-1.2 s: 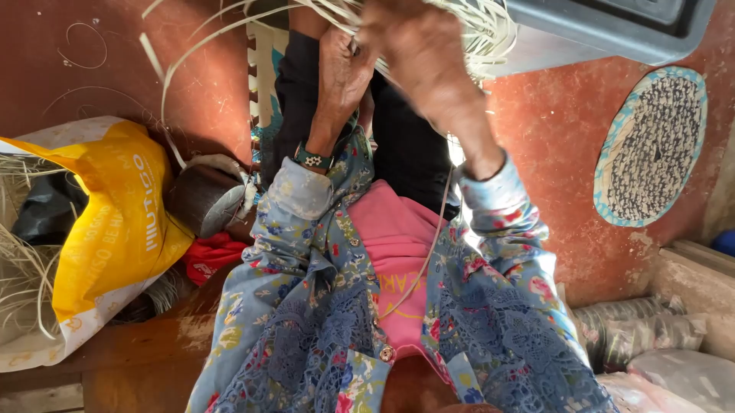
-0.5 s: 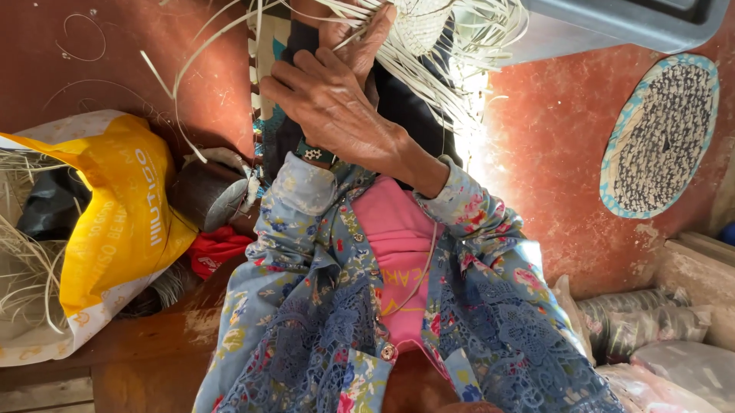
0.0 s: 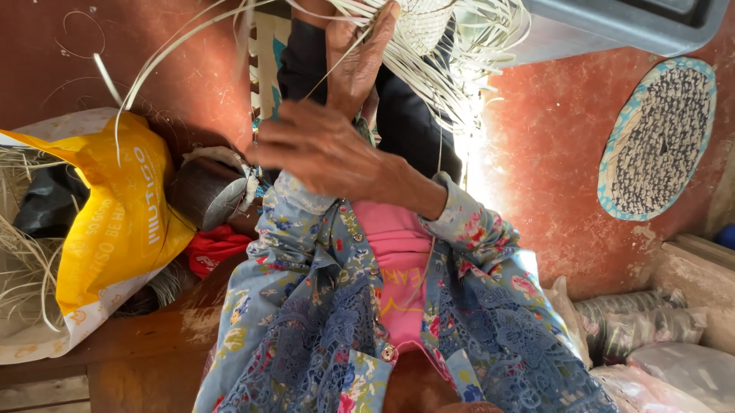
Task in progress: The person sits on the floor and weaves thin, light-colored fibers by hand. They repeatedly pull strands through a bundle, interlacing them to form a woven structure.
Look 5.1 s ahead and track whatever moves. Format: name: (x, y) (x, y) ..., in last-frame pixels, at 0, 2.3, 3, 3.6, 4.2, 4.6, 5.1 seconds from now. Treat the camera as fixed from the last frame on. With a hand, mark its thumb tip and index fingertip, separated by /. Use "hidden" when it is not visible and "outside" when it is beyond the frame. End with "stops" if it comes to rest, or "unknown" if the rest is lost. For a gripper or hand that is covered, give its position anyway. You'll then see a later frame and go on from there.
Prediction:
pale woven fiber piece with loose strands: (427, 25) (425, 41) (435, 11) (434, 14) (472, 47) (469, 50) (461, 45)
right hand: (286, 133)/(259, 157) (390, 113)/(410, 69) (379, 90)/(422, 39) (374, 88)/(401, 30) (365, 85)/(410, 23) (377, 73)/(409, 23) (369, 74)/(400, 21)

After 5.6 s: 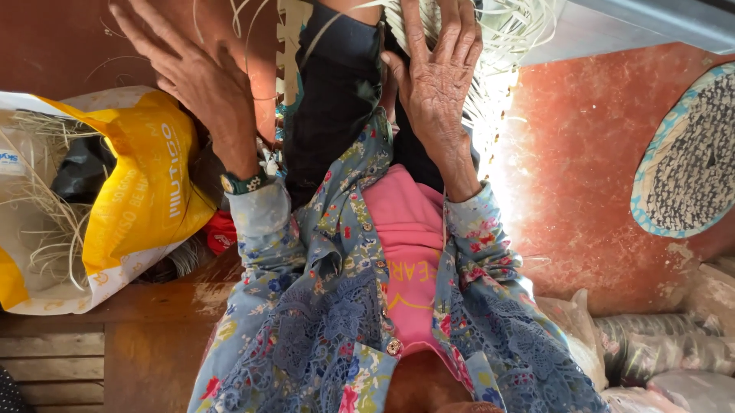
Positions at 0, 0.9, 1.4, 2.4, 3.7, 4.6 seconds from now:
pale woven fiber piece with loose strands: (482, 23) (473, 25) outside (408, 12) (363, 34) (391, 28)
left hand: (213, 19)/(136, 2) (343, 24)/(347, 53) (271, 32)/(254, 78) (333, 18)/(339, 22) (339, 24)/(349, 19) (346, 18)/(342, 38)
right hand: (380, 48)/outside (379, 51)/(407, 0) (369, 55)/outside (353, 66)/(375, 8) (305, 17)/(300, 25) (379, 41)/(368, 19)

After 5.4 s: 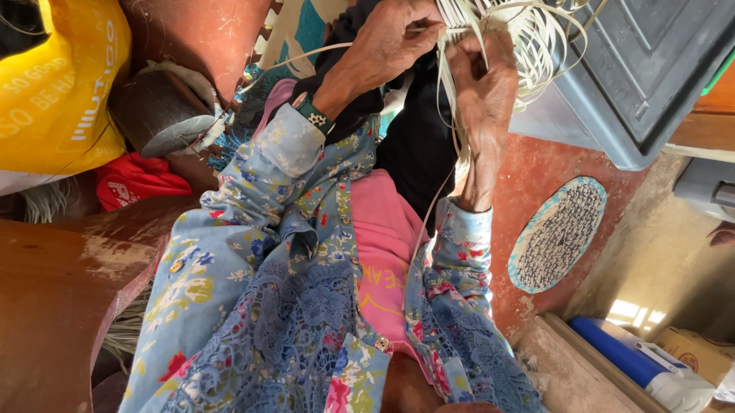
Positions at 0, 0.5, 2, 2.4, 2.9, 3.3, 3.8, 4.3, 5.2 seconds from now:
right hand: (451, 53)/(453, 54) (446, 6)/(437, 12) (474, 53)/(464, 55) (467, 53)/(453, 66) (460, 54)/(465, 45) (468, 48)/(479, 52) (461, 54)/(471, 46) (462, 54)/(466, 46) (475, 18)/(479, 50)

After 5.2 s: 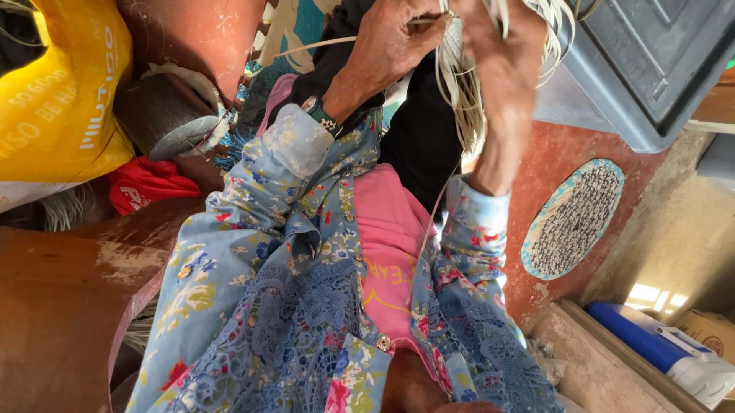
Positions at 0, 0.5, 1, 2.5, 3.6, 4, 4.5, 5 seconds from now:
pale woven fiber piece with loose strands: (482, 32) (501, 29) (501, 27) (500, 27) (497, 43) (499, 40) stops
left hand: (448, 22)/(442, 24) (449, 20)/(445, 22) (444, 18)/(439, 18) (449, 23)/(442, 11) (452, 9)/(438, 22) (455, 26)/(454, 13) (453, 32)/outside (452, 33)/(458, 14)
right hand: (470, 1)/(475, 35) (455, 15)/outside (456, 21)/(452, 12) (458, 8)/outside (493, 51)/(500, 41) (482, 57)/(476, 43) (466, 56)/(476, 48) (473, 48)/(512, 14)

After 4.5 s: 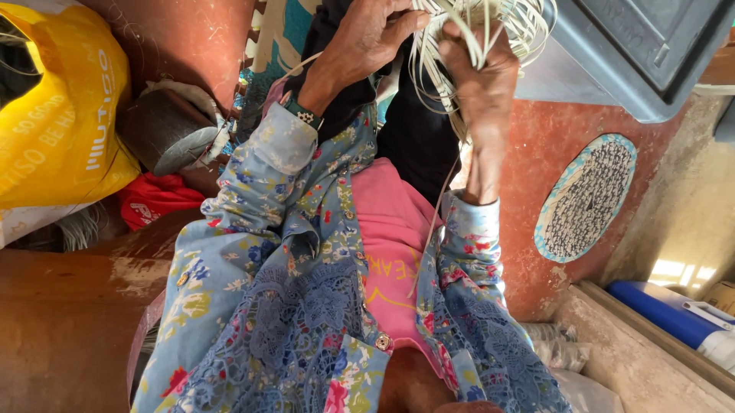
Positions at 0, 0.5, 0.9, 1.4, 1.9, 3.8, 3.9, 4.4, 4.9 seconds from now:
left hand: (424, 21)/outside (422, 22)/(426, 2) (423, 26)/outside (424, 23)/(426, 4) (423, 22)/(411, 25) (427, 20)/(429, 10) (429, 20)/(428, 15) (423, 21)/outside (422, 23)/outside
right hand: (439, 44)/(446, 35) (446, 35)/outside (469, 39)/(473, 26) (450, 36)/(469, 7) (449, 35)/(466, 32) outside outside/(450, 4) (436, 6)/(454, 25) (435, 9)/outside

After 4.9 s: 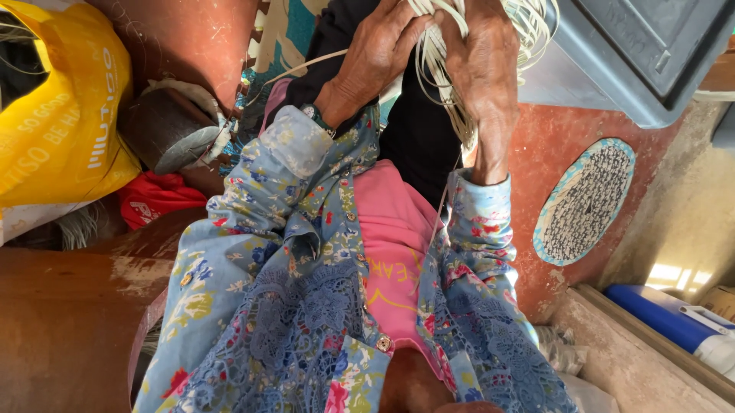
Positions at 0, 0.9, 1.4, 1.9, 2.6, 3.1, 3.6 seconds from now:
left hand: (428, 26)/outside (439, 23)/outside (433, 21)/outside (444, 37)/outside (438, 34)/(446, 15) (439, 33)/(440, 24) (438, 33)/(430, 27)
right hand: (442, 13)/outside (457, 35)/(442, 46) (466, 45)/(463, 38) (454, 43)/(465, 37) (454, 41)/(460, 27) (446, 21)/outside (455, 24)/(460, 9)

